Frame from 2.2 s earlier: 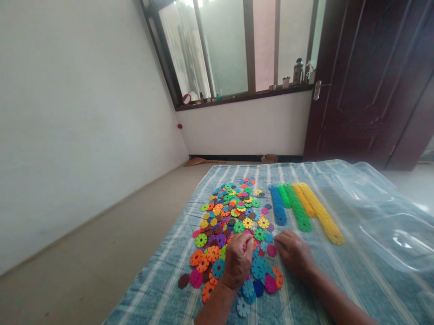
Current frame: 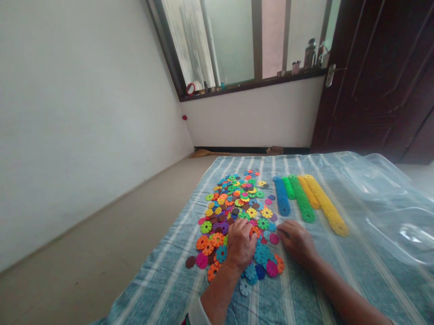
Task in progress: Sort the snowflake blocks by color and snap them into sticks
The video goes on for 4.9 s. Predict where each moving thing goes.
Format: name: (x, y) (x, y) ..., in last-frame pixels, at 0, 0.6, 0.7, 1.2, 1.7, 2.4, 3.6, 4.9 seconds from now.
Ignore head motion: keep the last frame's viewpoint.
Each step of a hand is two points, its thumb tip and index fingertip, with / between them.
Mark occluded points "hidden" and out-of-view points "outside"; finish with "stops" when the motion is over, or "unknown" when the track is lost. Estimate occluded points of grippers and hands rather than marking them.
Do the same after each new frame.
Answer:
left hand: (254, 234)/(255, 230) (236, 215)/(238, 213) (235, 213)/(236, 211) (247, 213)/(244, 206) (240, 220)/(245, 214) (222, 219)/(224, 215) (250, 203)/(258, 197) (276, 205)/(276, 206)

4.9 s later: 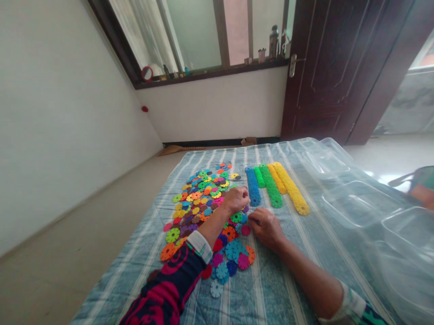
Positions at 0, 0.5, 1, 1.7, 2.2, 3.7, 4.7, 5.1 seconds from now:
left hand: (248, 200)/(248, 200) (252, 203)/(252, 201) (233, 201)/(232, 200) (218, 209)/(218, 211) (233, 184)/(234, 182) (203, 204)/(207, 203) (194, 212)/(199, 207) (192, 216)/(197, 215)

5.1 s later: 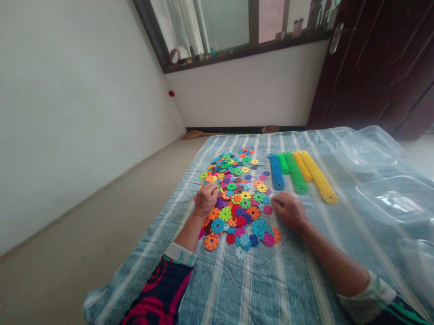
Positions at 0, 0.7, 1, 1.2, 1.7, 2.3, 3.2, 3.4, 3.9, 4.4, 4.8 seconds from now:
left hand: (217, 189)/(220, 189) (220, 190)/(223, 190) (222, 191)/(225, 191) (223, 192)/(226, 194) (230, 195)/(233, 195) (266, 232)/(270, 223) (259, 219)/(259, 221) (258, 215)/(259, 218) (266, 200)/(268, 197) (260, 199)/(261, 200) (227, 189)/(228, 192)

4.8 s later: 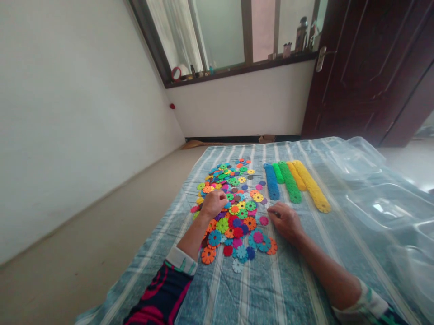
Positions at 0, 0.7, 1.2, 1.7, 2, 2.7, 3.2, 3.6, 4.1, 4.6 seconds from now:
left hand: (225, 199)/(226, 202) (229, 206)/(227, 205) (226, 207)/(227, 204) (217, 192)/(218, 189) (214, 189)/(214, 187) (215, 192)/(216, 191) (216, 191)/(217, 187) (228, 183)/(230, 179) (252, 185)/(254, 182) (252, 184)/(252, 180)

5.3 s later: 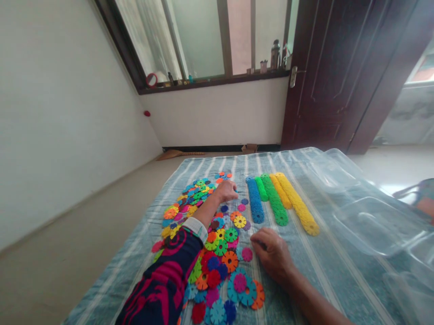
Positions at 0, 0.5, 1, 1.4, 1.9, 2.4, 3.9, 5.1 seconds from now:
left hand: (234, 196)/(236, 194) (242, 187)/(245, 185) (242, 187)/(244, 187) (242, 188)/(243, 186) (199, 189)/(200, 189) (191, 198)/(192, 196) (197, 194)/(200, 189) (191, 192)/(192, 192)

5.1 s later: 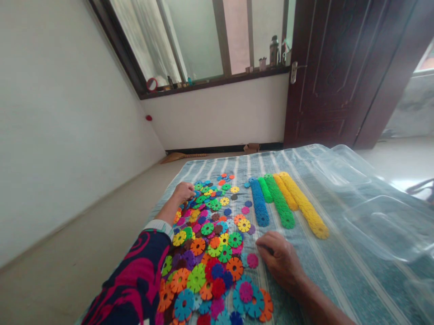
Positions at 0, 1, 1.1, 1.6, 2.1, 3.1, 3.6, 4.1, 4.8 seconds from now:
small light blue snowflake block: (193, 190) hidden hidden (243, 183) (241, 185) (245, 185) stops
left hand: (194, 195)/(194, 194) (242, 183)/(240, 181) (246, 183)/(244, 180) (245, 183)/(245, 181) (243, 183)/(244, 181) (247, 188)/(249, 183) (246, 187)/(248, 181) stops

